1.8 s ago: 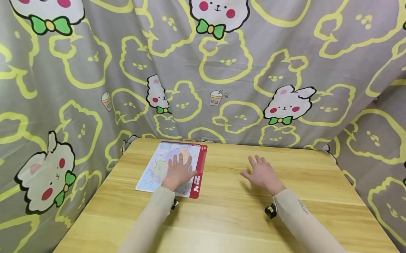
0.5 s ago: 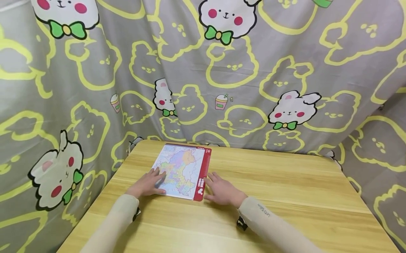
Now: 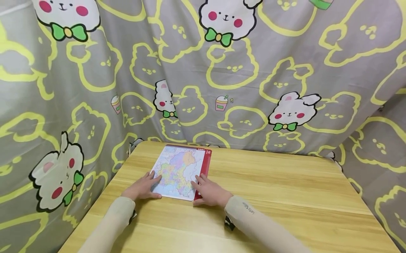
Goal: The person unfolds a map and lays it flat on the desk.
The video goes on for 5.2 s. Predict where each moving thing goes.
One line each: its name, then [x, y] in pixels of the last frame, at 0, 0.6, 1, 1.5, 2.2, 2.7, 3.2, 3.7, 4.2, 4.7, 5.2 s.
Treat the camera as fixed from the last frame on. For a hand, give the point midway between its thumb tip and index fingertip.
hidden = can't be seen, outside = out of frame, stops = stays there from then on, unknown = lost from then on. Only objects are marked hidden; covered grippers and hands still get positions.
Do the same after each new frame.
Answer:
folded map with red border: [181, 171] [181, 172] [182, 171] [185, 172] [196, 176] [205, 177] [211, 179] [217, 180] [222, 181] [229, 182] [232, 184]
left hand: [161, 188] [160, 188] [160, 189] [164, 190] [174, 193] [182, 195] [190, 198] [196, 199] [201, 200] [209, 203] [213, 204]
right hand: [192, 195] [186, 195] [185, 196] [189, 199] [200, 203] [210, 207] [220, 209] [226, 209] [233, 211] [242, 213] [246, 212]

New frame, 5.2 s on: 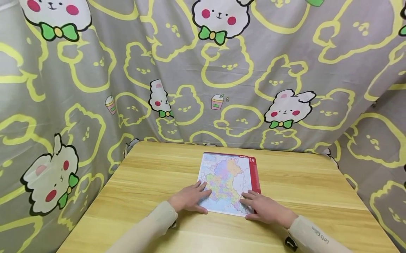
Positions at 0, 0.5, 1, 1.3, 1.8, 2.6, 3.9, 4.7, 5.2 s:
folded map with red border: [228, 183] [228, 182] [227, 182] [226, 181] [225, 181] [220, 180] stops
right hand: [243, 211] [244, 209] [245, 208] [246, 205] [246, 202] [248, 195] [246, 191] [223, 217] [213, 223]

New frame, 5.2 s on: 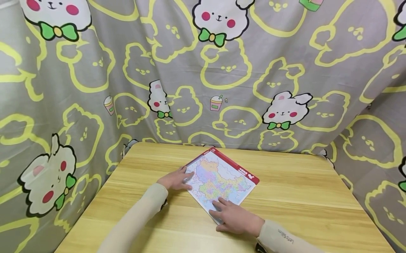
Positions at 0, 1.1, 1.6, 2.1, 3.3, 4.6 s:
left hand: [193, 182] [192, 187] [192, 190] [192, 192] [193, 200] [199, 208]
right hand: [212, 223] [219, 221] [225, 218] [230, 215] [235, 206] [239, 197]

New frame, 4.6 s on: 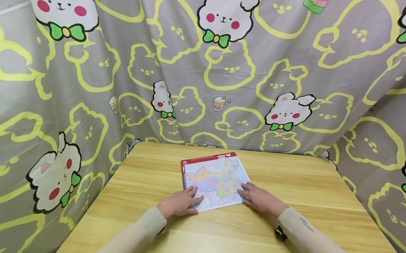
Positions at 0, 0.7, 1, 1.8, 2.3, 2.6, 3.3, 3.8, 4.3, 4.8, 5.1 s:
left hand: [202, 208] [206, 212] [209, 213] [214, 216] [205, 202] [194, 187] [189, 178] [189, 179] [189, 183] [190, 186] [191, 189]
right hand: [241, 197] [241, 193] [241, 190] [241, 186] [239, 192] [228, 202] [204, 217] [203, 218] [207, 218] [213, 218] [216, 218]

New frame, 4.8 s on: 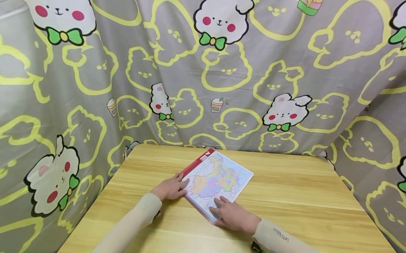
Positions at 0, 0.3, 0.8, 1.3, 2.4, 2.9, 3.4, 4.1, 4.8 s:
left hand: [188, 188] [189, 190] [190, 194] [192, 197] [198, 202] [200, 204] [202, 204] [204, 199] [195, 194]

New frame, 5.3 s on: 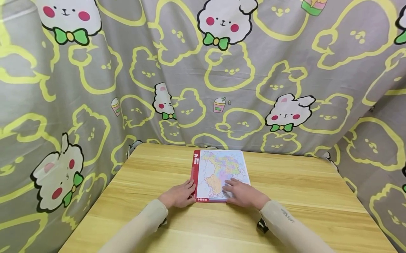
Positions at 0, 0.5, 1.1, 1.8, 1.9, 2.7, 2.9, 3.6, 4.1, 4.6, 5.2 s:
right hand: [225, 196] [211, 198] [205, 199] [206, 198] [206, 198] [211, 190] [213, 188] [224, 181] [230, 181] [235, 181] [242, 180]

